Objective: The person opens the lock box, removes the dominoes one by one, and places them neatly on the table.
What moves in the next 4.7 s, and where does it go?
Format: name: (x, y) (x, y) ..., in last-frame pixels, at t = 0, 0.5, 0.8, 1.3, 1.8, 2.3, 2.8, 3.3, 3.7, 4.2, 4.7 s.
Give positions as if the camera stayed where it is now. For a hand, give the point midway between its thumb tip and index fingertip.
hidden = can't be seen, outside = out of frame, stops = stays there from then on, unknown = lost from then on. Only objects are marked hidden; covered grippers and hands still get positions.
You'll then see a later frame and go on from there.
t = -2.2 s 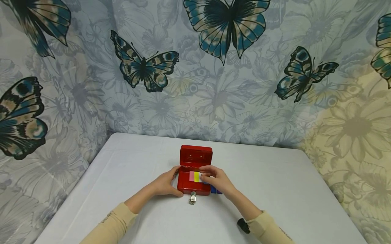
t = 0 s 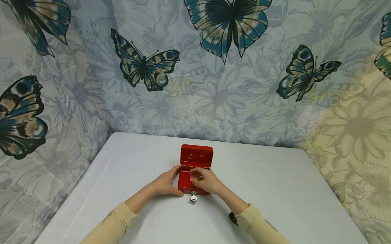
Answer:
pink domino: (192, 177) (191, 178) (191, 178) (191, 177) (189, 178) (186, 179) stops
right hand: (196, 178) (194, 180) (194, 179) (196, 178) (195, 177) (192, 178) (190, 180) (188, 180) stops

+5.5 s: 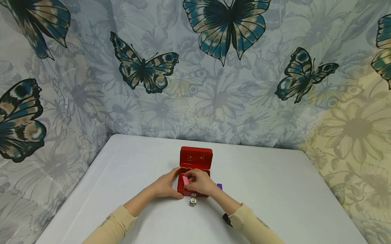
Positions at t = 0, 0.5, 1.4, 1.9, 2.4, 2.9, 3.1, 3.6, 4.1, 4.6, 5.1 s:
pink domino: (186, 180) (188, 180) (195, 180) (201, 179) (207, 178) (214, 181) (217, 183) (223, 184) (226, 185) (227, 187) (226, 188)
right hand: (189, 182) (192, 183) (199, 182) (204, 180) (212, 179) (219, 182) (222, 182) (227, 184) (231, 186) (231, 189) (231, 190)

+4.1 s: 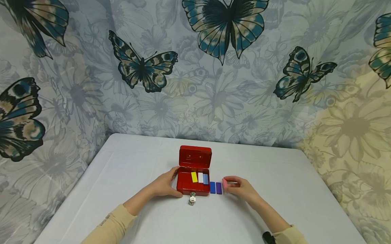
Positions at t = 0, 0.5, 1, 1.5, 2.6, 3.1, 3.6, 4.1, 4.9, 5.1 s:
right hand: (230, 184) (230, 188) (230, 189) (229, 189) (229, 190) (230, 189) (230, 189) (230, 187) (228, 179) (226, 177)

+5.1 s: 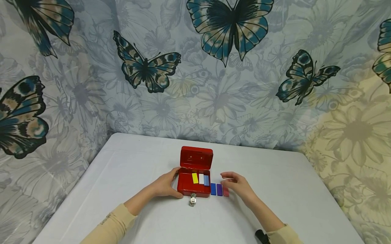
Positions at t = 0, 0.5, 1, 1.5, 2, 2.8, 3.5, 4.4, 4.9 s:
right hand: (227, 179) (220, 175) (212, 174) (208, 174) (204, 177) (200, 179) stops

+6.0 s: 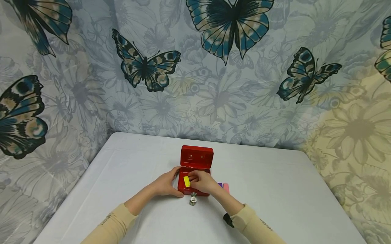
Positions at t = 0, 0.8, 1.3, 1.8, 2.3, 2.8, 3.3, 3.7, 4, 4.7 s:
yellow domino: (187, 182) (185, 181) (184, 182) (185, 181) (186, 181) (188, 180) (192, 178) (197, 178) (203, 178) (218, 180)
right hand: (194, 182) (190, 182) (189, 183) (189, 183) (191, 183) (192, 182) (196, 180) (201, 180) (207, 179) (222, 181)

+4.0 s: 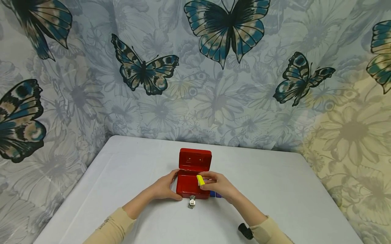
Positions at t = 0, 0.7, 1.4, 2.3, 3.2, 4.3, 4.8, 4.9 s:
yellow domino: (201, 180) (216, 182) (230, 186) (233, 189) (231, 190) stops
right hand: (205, 181) (220, 183) (234, 188) (237, 191) (236, 193) (236, 193) (234, 188) (233, 187)

